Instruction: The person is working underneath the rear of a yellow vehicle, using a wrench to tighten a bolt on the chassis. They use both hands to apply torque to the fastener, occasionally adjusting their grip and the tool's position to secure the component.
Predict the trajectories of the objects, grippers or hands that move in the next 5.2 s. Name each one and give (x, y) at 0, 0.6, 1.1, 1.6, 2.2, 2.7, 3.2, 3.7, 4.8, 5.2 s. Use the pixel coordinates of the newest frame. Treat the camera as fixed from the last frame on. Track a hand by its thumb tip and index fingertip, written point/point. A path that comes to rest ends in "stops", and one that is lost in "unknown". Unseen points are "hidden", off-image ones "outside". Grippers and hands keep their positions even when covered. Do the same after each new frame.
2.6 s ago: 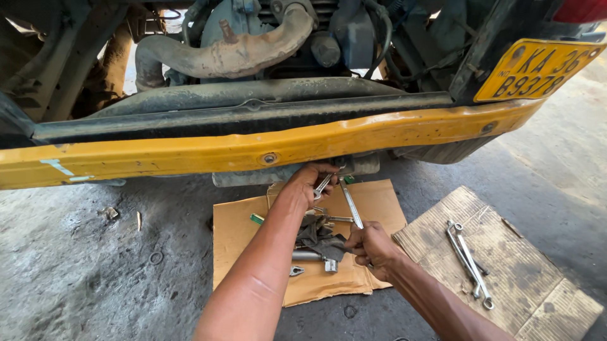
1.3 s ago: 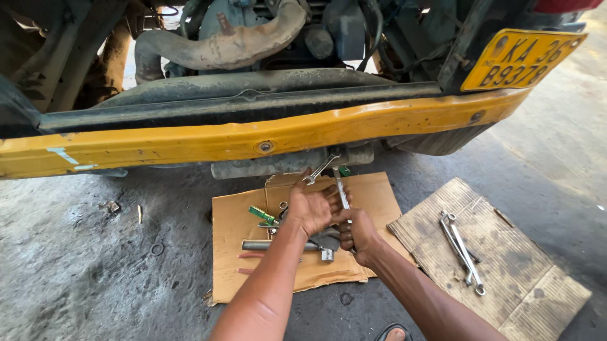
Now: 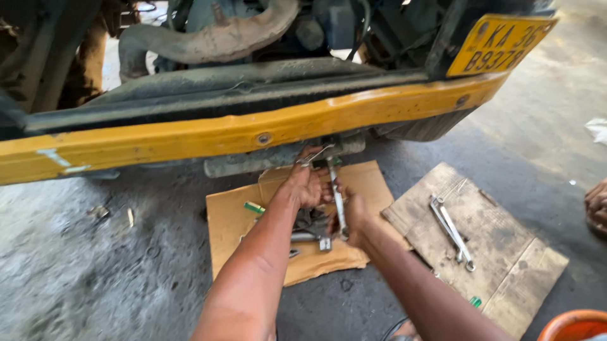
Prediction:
long silver ring spanner: (338, 198) (323, 198) (311, 196) (301, 193) (303, 185) (311, 202) (355, 182) (351, 186) (314, 190) (360, 179)
short silver combination wrench: (317, 154) (308, 154) (302, 153) (306, 153) (309, 154) stops
left hand: (318, 145)/(338, 169) (310, 145)/(323, 170) (305, 142)/(317, 166) (309, 146)/(310, 165) (315, 148)/(314, 154) (314, 147)/(312, 155) (316, 147)/(319, 154) (315, 142)/(316, 152) (315, 149)/(320, 158) (311, 145)/(316, 153)
right hand: (349, 187)/(329, 199) (356, 189)/(336, 196) (344, 189)/(327, 201) (310, 171)/(293, 191) (297, 182)/(292, 190) (309, 201)/(303, 202) (352, 174)/(354, 192) (344, 183)/(345, 195) (305, 191)/(292, 199) (359, 176)/(361, 188)

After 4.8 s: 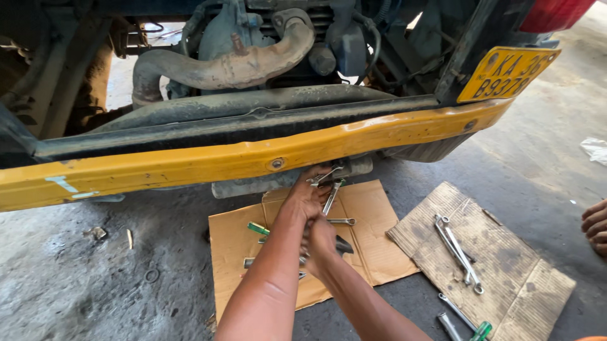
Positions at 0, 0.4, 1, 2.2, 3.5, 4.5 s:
long silver ring spanner: (324, 212) (369, 202) (374, 197) (342, 218) (339, 222) (378, 192)
right hand: (315, 213)/(302, 221) (369, 199)/(370, 211) (368, 195)/(374, 197) (338, 214)/(330, 222) (339, 216)/(337, 220) (377, 193)/(373, 192)

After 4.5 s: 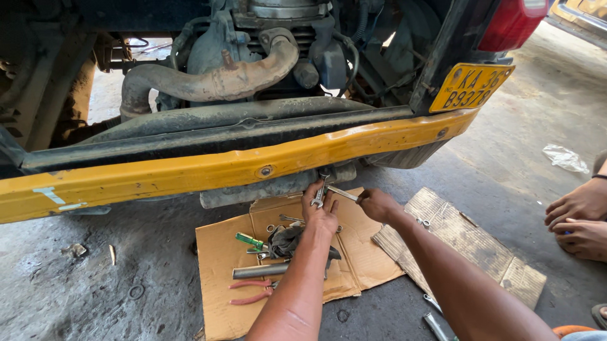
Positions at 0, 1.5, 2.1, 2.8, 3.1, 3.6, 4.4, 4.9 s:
long silver ring spanner: (362, 200) (333, 230) (350, 229) (356, 224) (348, 227) (333, 229) (345, 224) (356, 226)
short silver combination wrench: (321, 191) (345, 175) (362, 187) (330, 193) (331, 190) (346, 177) (340, 185) (326, 191)
left hand: (318, 183)/(318, 185) (321, 195)/(317, 189) (331, 194)/(329, 188) (317, 184)/(320, 192) (316, 186)/(321, 187) (310, 188)/(316, 188) (312, 190)/(317, 187) (313, 188)/(322, 190)
right hand: (361, 201)/(358, 200) (352, 179)/(358, 178) (365, 191)/(360, 196) (330, 186)/(325, 197) (328, 186)/(325, 195) (349, 171)/(355, 185) (340, 182)/(335, 196) (327, 189)/(320, 203)

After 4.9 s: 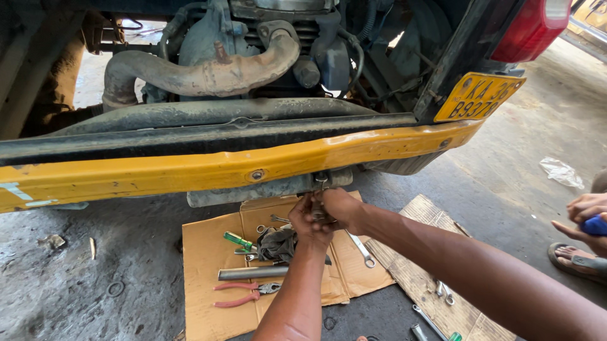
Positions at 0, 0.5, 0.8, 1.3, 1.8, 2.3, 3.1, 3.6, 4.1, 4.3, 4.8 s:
long silver ring spanner: (349, 233) (323, 235) (347, 229) (357, 230) (312, 235) (353, 227) (337, 235) (309, 232) (345, 229) (347, 229) (314, 233)
short silver combination wrench: (320, 196) (349, 176) (332, 194) (315, 196) (339, 177) (327, 197) (331, 192) (340, 175) (318, 198) (318, 199) (341, 178)
left hand: (306, 190)/(315, 194) (295, 189)/(308, 193) (296, 192)/(312, 191) (302, 192)/(309, 192) (289, 186)/(307, 193) (298, 192)/(313, 186) (306, 199)/(316, 192) (307, 192)/(318, 194) (313, 192)/(314, 193) (312, 191)/(314, 191) (306, 198)/(316, 198)
right hand: (320, 193)/(312, 208) (354, 179)/(352, 186) (333, 186)/(325, 202) (319, 188)/(309, 199) (345, 175)/(346, 184) (328, 190)/(318, 206) (331, 186)/(323, 198) (341, 173)/(343, 178) (320, 187)/(310, 200) (319, 187)/(312, 198) (340, 174)/(342, 183)

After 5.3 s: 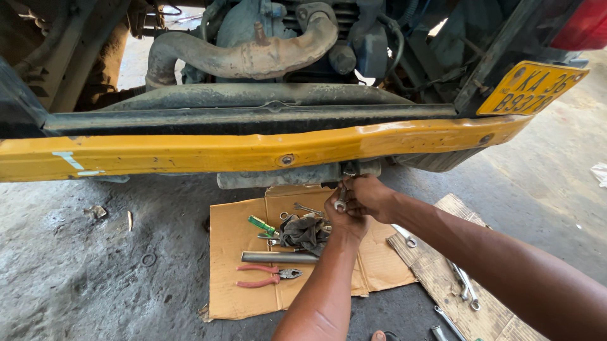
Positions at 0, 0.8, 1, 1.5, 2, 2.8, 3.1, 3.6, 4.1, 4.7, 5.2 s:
long silver ring spanner: (387, 221) (346, 229) (334, 227) (377, 221) (359, 221) (332, 221) (378, 212) (362, 218) (346, 224) (369, 206) (388, 192)
short silver combination wrench: (343, 191) (360, 172) (362, 167) (353, 189) (341, 186) (365, 169) (361, 187) (349, 186) (369, 173) (340, 187) (330, 178)
left hand: (341, 185)/(346, 183) (331, 185)/(340, 186) (330, 181)/(337, 183) (348, 187)/(347, 184) (338, 186)/(338, 183) (331, 186)/(342, 185) (342, 182)/(352, 186) (346, 180)/(353, 174) (336, 188)/(346, 185) (335, 187)/(343, 179) (322, 189)/(324, 184)
right hand: (346, 178)/(339, 190) (358, 170)/(357, 185) (368, 164)/(368, 174) (353, 176)/(345, 192) (346, 178)/(338, 185) (370, 165)/(368, 176) (362, 172)/(352, 187) (346, 174)/(338, 186) (373, 166)/(368, 179) (346, 177)/(338, 182) (336, 171)/(329, 175)

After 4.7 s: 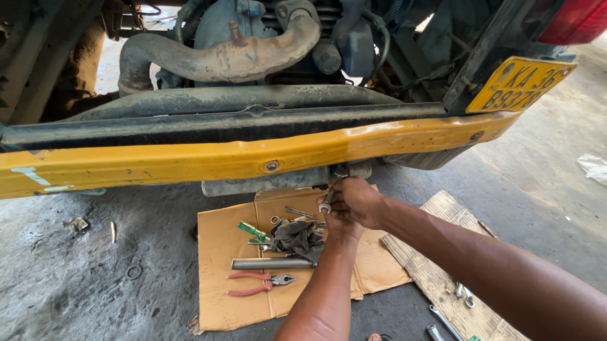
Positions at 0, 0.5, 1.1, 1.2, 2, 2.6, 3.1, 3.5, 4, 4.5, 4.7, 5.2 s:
long silver ring spanner: (362, 210) (380, 195) (341, 232) (327, 230) hidden hidden (337, 229) (356, 214) (378, 196) (341, 220) (326, 229) (372, 216)
short silver combination wrench: (331, 192) (320, 183) (354, 175) (357, 174) (332, 192) (339, 188) (360, 172) (338, 190) (331, 188) (342, 187) (356, 170) (351, 188)
left hand: (326, 191)/(334, 183) (313, 193)/(315, 188) (329, 193)/(333, 189) (323, 193)/(332, 191) (332, 187)/(335, 183) (336, 184)/(337, 176) (328, 195)/(333, 184) (336, 189)/(340, 181) (324, 193)/(332, 184) (335, 198)/(337, 185) (320, 190)/(331, 189) (341, 180)/(349, 177)
right hand: (337, 181)/(328, 187) (326, 176)/(319, 180) (356, 171)/(351, 181) (359, 169)/(356, 175) (335, 179)/(330, 191) (340, 178)/(332, 187) (366, 169)/(367, 181) (339, 180)/(334, 191) (334, 179)/(324, 187) (345, 184)/(331, 188) (362, 170)/(358, 174) (353, 178)/(343, 191)

